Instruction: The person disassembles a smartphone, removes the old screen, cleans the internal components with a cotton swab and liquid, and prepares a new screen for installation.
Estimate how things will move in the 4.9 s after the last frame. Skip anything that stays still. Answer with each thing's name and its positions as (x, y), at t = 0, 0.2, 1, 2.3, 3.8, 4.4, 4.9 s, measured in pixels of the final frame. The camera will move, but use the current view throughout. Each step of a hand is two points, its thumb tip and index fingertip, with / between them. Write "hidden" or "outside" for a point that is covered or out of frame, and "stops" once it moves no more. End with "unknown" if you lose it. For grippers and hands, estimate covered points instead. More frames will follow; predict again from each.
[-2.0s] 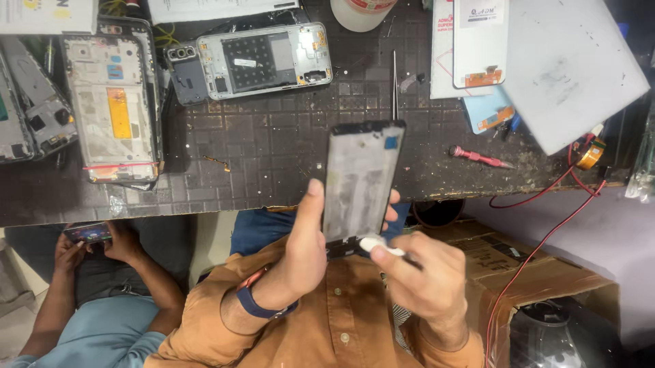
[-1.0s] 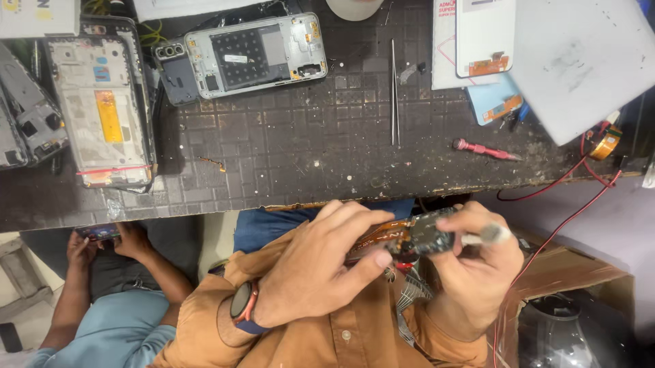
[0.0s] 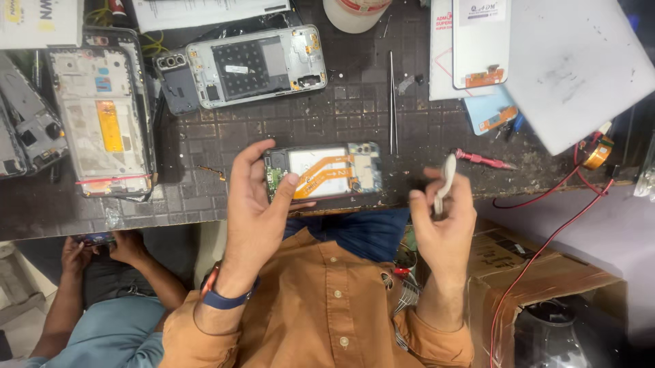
white toothbrush: (444, 190) (437, 176) (401, 63) (383, 38) stops
left hand: (296, 177)/(274, 141) (293, 175)/(269, 135) (318, 205)/(272, 143) (323, 207)/(272, 146) (342, 200)/(341, 193) (336, 197)/(335, 188) (337, 191)/(341, 175)
right hand: (415, 190)/(430, 174) (430, 178)/(448, 157) (404, 34)/(425, 13) (395, 137)/(402, 132) (357, 209)/(370, 209) unknown

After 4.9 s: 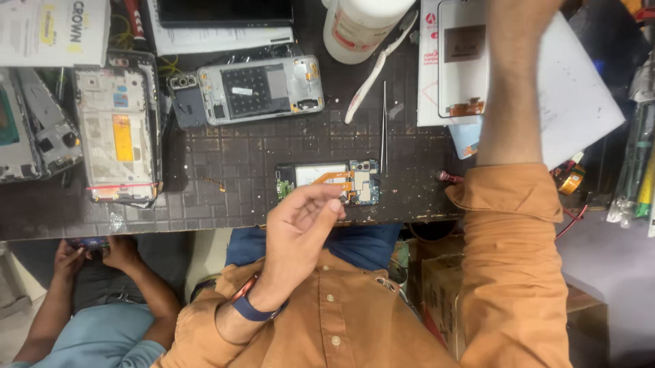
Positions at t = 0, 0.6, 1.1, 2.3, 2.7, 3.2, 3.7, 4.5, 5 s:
small green cloth: hidden (350, 207) (363, 213) (391, 231) (373, 230) (369, 220) (371, 258) (386, 213) (367, 250)
tiny black phone component: (341, 199) hidden hidden (355, 220) (366, 227) hidden hidden hidden hidden
left hand: (334, 206)/(338, 191) (342, 209)/(332, 195) (354, 224)/(350, 211) (348, 226)/(333, 181) (360, 233)/(343, 195) (360, 239)/(352, 212) (363, 252)/(372, 235) (361, 242)/(365, 212) (360, 244)/(371, 216)

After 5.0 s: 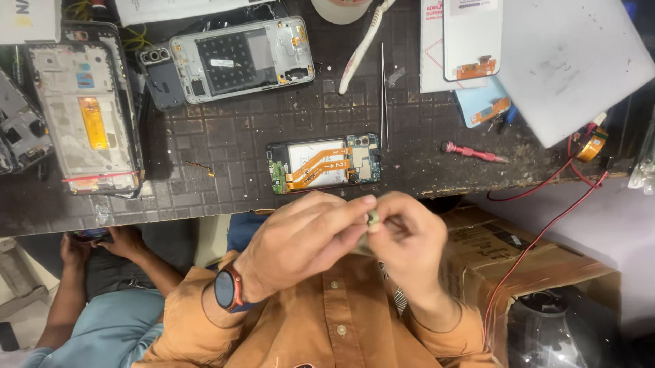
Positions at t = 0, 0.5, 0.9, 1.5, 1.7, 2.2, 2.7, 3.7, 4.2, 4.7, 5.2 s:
small green cloth: (368, 231) (361, 245) (380, 194) (396, 184) (360, 252) (383, 227) (383, 221) (377, 224) (378, 223) (378, 226) (379, 234)
left hand: (359, 227)/(369, 197) (362, 220)/(366, 187) (359, 214)/(361, 178) (363, 220)/(365, 186) (362, 227)/(372, 200) (363, 221)/(350, 175) (369, 223)/(356, 183) (371, 226)/(347, 190) (371, 226)/(344, 191) (372, 227)/(342, 195) (373, 231)/(339, 199)
right hand: (371, 219)/(375, 215) (372, 213)/(365, 211) (365, 211)/(381, 208) (366, 217)/(382, 214) (373, 216)/(370, 212) (392, 219)/(391, 218) (388, 219)/(395, 212) (383, 219)/(390, 207) (382, 218)/(389, 213) stops

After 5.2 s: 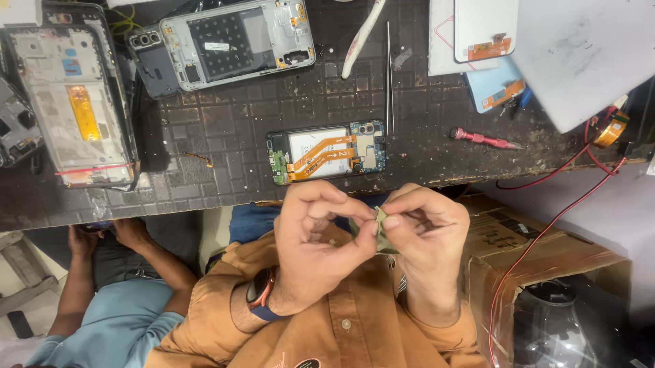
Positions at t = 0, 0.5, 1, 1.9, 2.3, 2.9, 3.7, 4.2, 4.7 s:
small green cloth: (382, 230) (381, 230) (380, 227) (379, 209) (375, 205) (378, 210) stops
left hand: (375, 227)/(338, 195) (373, 227)/(337, 197) (371, 221)/(336, 192) (369, 204)/(345, 176) (367, 202)/(343, 171) (372, 201)/(347, 170) (370, 198)/(345, 166) stops
right hand: (387, 216)/(388, 210) (387, 215)/(388, 208) (383, 208)/(385, 204) (382, 189)/(384, 184) (381, 186)/(383, 182) (386, 190)/(389, 185) (385, 185)/(388, 183) (386, 189)/(389, 185) (384, 191)/(388, 187)

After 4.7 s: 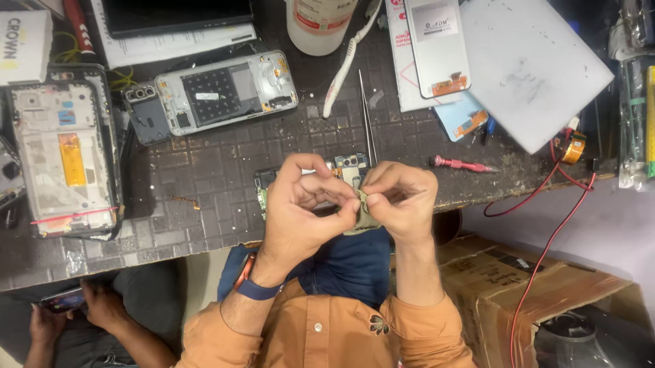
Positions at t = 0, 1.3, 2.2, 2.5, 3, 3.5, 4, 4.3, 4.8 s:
small green cloth: (364, 213) (367, 210) (367, 212) (365, 211) (365, 211) (368, 213) (376, 205) (364, 205) (360, 209)
left hand: (354, 202)/(327, 170) (356, 204)/(328, 170) (356, 204)/(332, 171) (356, 203)/(332, 171) (356, 202)/(331, 171) (357, 202)/(333, 168) (347, 194)/(317, 164) stops
right hand: (367, 194)/(370, 190) (370, 194)/(374, 191) (369, 194)/(373, 190) (369, 194)/(374, 190) (368, 193)/(373, 190) (372, 190)/(373, 189) (389, 174)/(389, 175) (371, 185)/(375, 178) (365, 183)/(365, 181)

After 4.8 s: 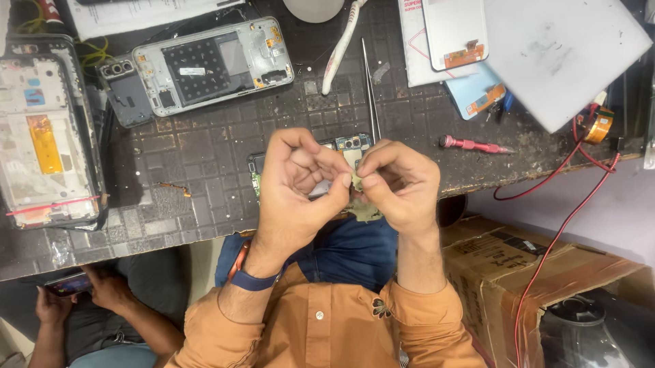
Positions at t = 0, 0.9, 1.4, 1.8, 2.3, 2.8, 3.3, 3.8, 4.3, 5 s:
right hand: (366, 171)/(366, 168) (361, 175)/(362, 172) (360, 180)/(363, 176) (367, 175)/(368, 178) (373, 172)/(376, 164) (362, 172)/(366, 169) (379, 176)/(368, 174) (374, 179)/(374, 164) (347, 175)/(360, 173) (349, 173)/(363, 173)

